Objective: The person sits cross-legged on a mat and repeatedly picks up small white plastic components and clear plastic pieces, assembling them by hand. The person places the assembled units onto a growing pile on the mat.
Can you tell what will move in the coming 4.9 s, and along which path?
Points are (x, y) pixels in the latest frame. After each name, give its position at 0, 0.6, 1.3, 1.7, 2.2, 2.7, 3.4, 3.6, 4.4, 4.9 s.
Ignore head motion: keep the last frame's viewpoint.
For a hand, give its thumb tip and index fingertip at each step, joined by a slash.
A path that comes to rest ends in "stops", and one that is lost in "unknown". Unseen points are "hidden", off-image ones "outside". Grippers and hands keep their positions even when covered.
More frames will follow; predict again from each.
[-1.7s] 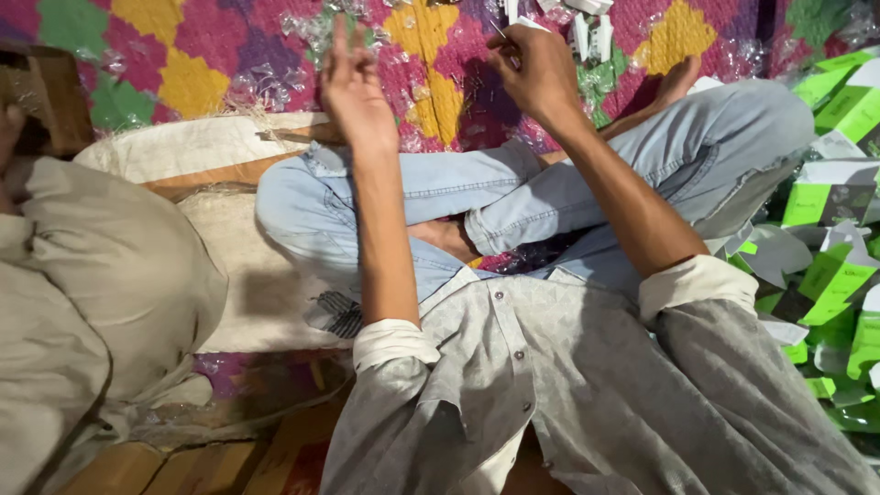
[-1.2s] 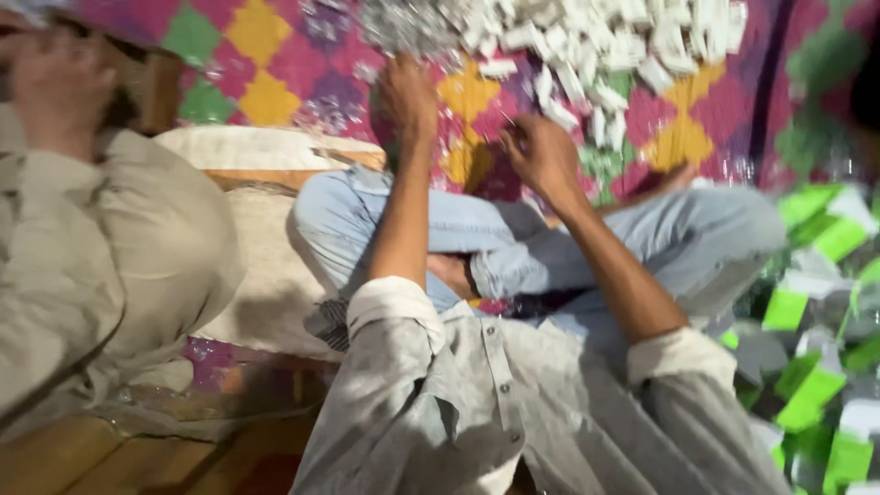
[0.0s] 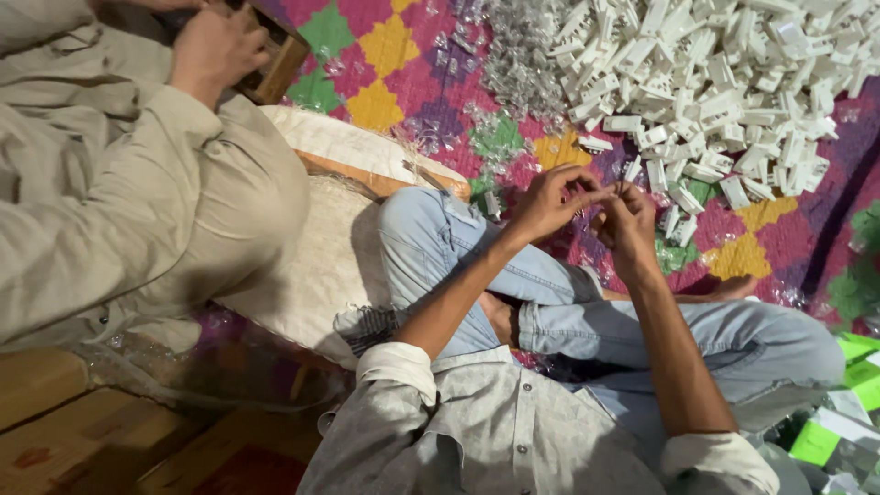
small screwdriver with yellow handle: (617, 194) (607, 208) hidden hidden hidden (610, 202) hidden hidden hidden (640, 197)
small clear plastic piece: (605, 194) (584, 190) (596, 174) (593, 179) (601, 183) (597, 186) (616, 196) (602, 175) (615, 192) (612, 193)
left hand: (601, 197)/(595, 188) (585, 183)/(576, 180) (592, 178)/(588, 175) (593, 177)/(591, 167) (588, 177)/(589, 171) (582, 183)/(585, 177) (600, 192)/(609, 190) (598, 178)/(593, 177) (621, 191)/(614, 202) (615, 187)/(612, 193)
right hand: (605, 193)/(604, 196) (590, 195)/(595, 191) (610, 185)/(602, 176) (603, 190)/(594, 181) (601, 192)/(599, 186) (594, 192)/(602, 196) (625, 181)/(621, 186) (632, 175)/(629, 179) (622, 186)/(619, 190) (620, 186)/(619, 194)

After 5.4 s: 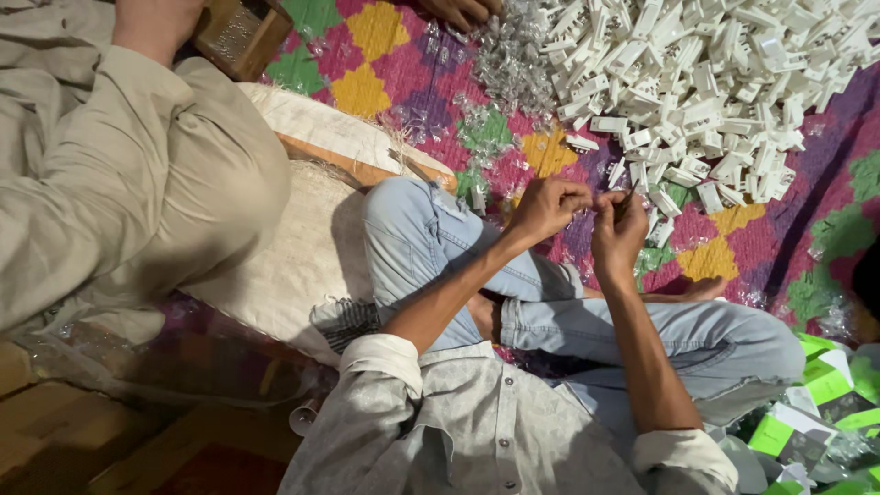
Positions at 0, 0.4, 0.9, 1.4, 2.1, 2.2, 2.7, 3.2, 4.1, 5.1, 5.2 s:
small screwdriver with yellow handle: (624, 203) (622, 205) (621, 205) (613, 205) (608, 206) (604, 206) (613, 200) (609, 198) (605, 204) (620, 202) (613, 206)
small clear plastic piece: (593, 202) (591, 204) (585, 189) (574, 196) (577, 195) (575, 196) (586, 192) (583, 196) (580, 189) hidden hidden
left hand: (588, 201)/(591, 195) (585, 210)/(589, 204) (575, 189)/(573, 187) (575, 191)/(576, 192) (576, 191)/(579, 193) (576, 191)/(578, 193) (587, 198)/(587, 197) (583, 192)/(580, 198) (572, 185)/(571, 186) (577, 197)/(575, 196) (570, 202)/(565, 202)
right hand: (603, 198)/(602, 201) (605, 200)/(606, 202) (589, 193)/(597, 196) (579, 197)/(587, 195) (581, 197)/(583, 190) (578, 198)/(581, 190) (586, 194)/(587, 186) (587, 193)/(586, 195) (587, 193)/(587, 197) (599, 197)/(601, 204) (592, 199)/(597, 208)

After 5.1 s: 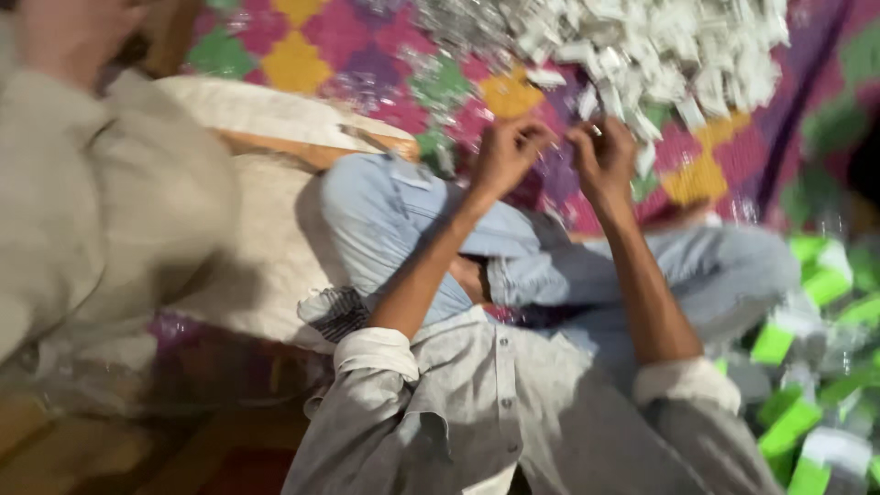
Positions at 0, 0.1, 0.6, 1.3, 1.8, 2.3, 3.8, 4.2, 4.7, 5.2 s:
small screwdriver with yellow handle: (595, 132) (588, 138) (563, 146) (563, 149) (572, 145) (573, 147) (600, 138) (567, 150) (577, 145) (566, 144)
small clear plastic piece: hidden hidden (528, 155) (530, 151) (529, 146) (530, 144) (526, 135) (526, 143) (537, 136) (532, 143)
left hand: (550, 135)/(548, 134) (543, 141)/(538, 142) (521, 150)/(516, 153) (523, 148)/(523, 146) (519, 143)/(519, 151) (522, 138)/(517, 140) (517, 136)/(520, 139) (514, 134)/(516, 148) (529, 142)/(528, 134) (527, 144)/(524, 144)
right hand: (573, 130)/(577, 138) (565, 134)/(572, 143) (535, 151)/(547, 149) (538, 151)/(544, 147) (549, 142)/(549, 137) (542, 140)/(540, 136) (562, 127)/(571, 125) (536, 148)/(534, 138) (549, 138)/(546, 138) (540, 144)/(540, 149)

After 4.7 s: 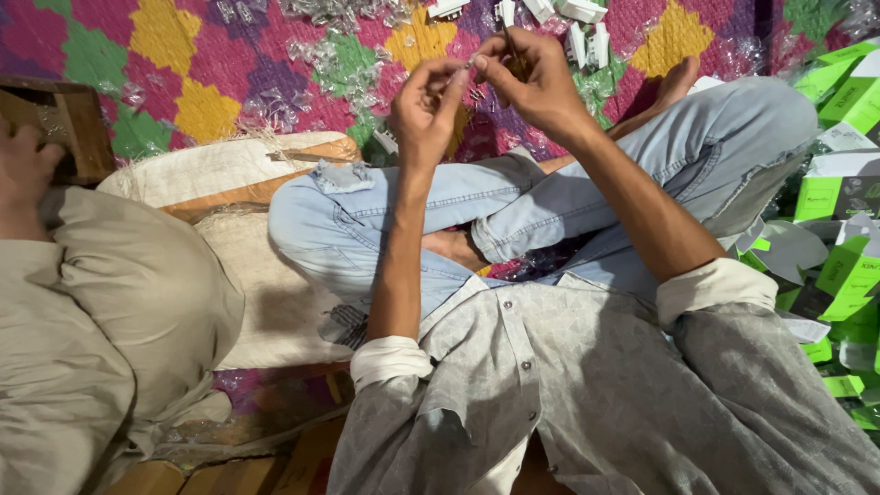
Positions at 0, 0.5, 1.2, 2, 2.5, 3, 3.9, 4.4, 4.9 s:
small screwdriver with yellow handle: (516, 58) (501, 62) (504, 61) (489, 83) (493, 81) (495, 74) (486, 78) (499, 68) (501, 69)
small clear plastic piece: (469, 66) (466, 77) (465, 71) (447, 93) (445, 94) (451, 85) (449, 82) (455, 75) (459, 73)
left hand: (464, 77)/(461, 67) (463, 80)/(461, 80) (457, 76)/(459, 75) (440, 73)/(438, 78) (440, 76)/(435, 81) (450, 76)/(445, 80) (439, 73)/(431, 68) (448, 74)/(445, 70) (443, 74)/(445, 75)
right hand: (481, 63)/(480, 65) (473, 76)/(477, 80) (476, 74)/(476, 78) (455, 102)/(458, 89) (456, 99)/(456, 82) (459, 88)/(457, 79) (458, 89)/(452, 76) (463, 82)/(462, 59) (470, 74)/(460, 63)

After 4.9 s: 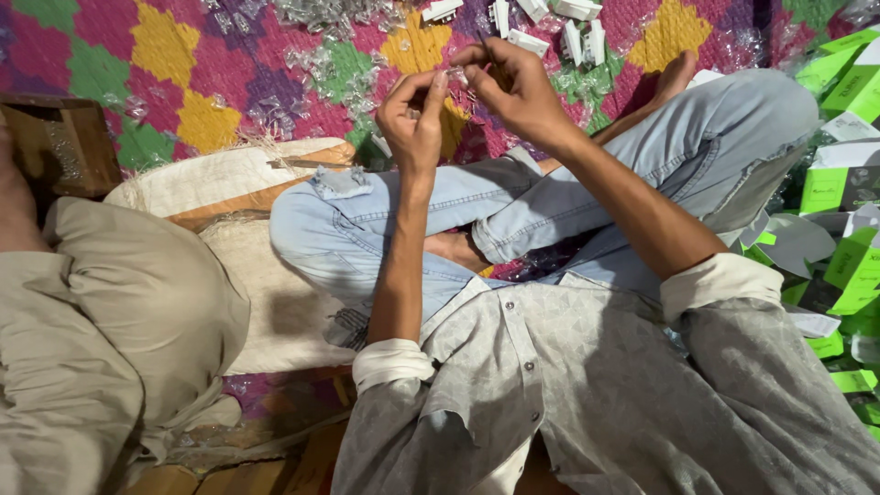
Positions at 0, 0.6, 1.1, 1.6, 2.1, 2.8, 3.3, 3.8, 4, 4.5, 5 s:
small screwdriver with yellow handle: (496, 69) (493, 71) (486, 78) (489, 62) (497, 72) (485, 76) (481, 81) (487, 86) (502, 94) (589, 14) (494, 74)
small clear plastic piece: (455, 74) (450, 78) (451, 82) (434, 77) (456, 66) (462, 89) (464, 89) (466, 93) hidden hidden hidden
left hand: (439, 76)/(442, 77) (436, 78)/(439, 76) (440, 78)/(443, 83) (420, 75)/(425, 83) (451, 77)/(447, 70) (454, 86)/(459, 88) (456, 88)/(462, 104) (453, 88)/(455, 115) (421, 96)/(426, 130) (441, 81)/(455, 68) (444, 86)/(431, 73)
right hand: (466, 74)/(456, 65) (461, 84)/(461, 76) (457, 88)/(455, 83) (479, 57)/(472, 70) (463, 74)/(459, 71) (470, 81)/(476, 97) (468, 85)/(479, 98) (475, 83)/(491, 106) (516, 44)/(527, 74) (557, 2)/(564, 0) (463, 85)/(462, 75)

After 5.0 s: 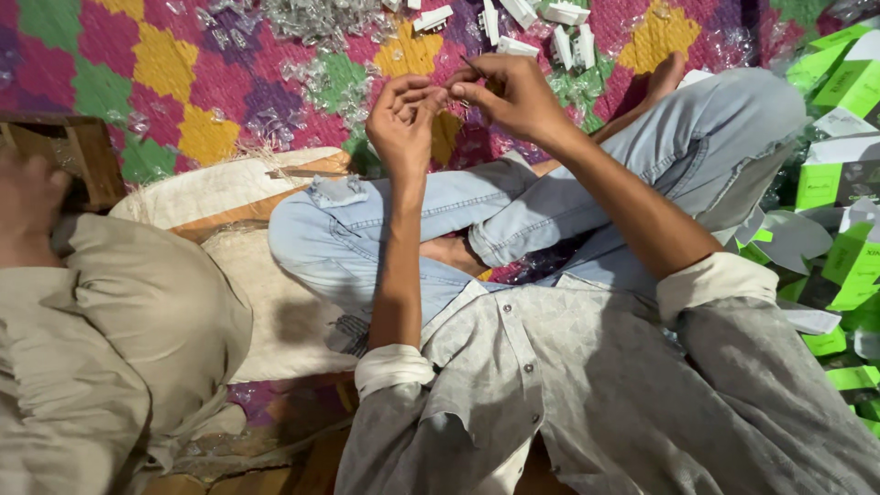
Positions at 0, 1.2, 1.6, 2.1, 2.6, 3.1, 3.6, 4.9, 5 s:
small screwdriver with yellow handle: (487, 80) (485, 70) (487, 67) (506, 53) (531, 38) (550, 16) (485, 67) (496, 40) (499, 33)
left hand: (438, 93)/(425, 81) (468, 100)/(459, 86) (466, 91)/(467, 86) (467, 107)/(453, 93) (463, 102)/(447, 96) (455, 91)/(436, 91) outside (462, 51)/(448, 37) (468, 47)/(455, 40)
right hand: (456, 92)/(455, 83) (477, 84)/(484, 80) (482, 76)/(488, 77) (480, 66)/(497, 63) (511, 48)/(520, 50) (530, 13)/(537, 7) (468, 75)/(472, 66) (472, 50)/(472, 45) (473, 46)/(472, 42)

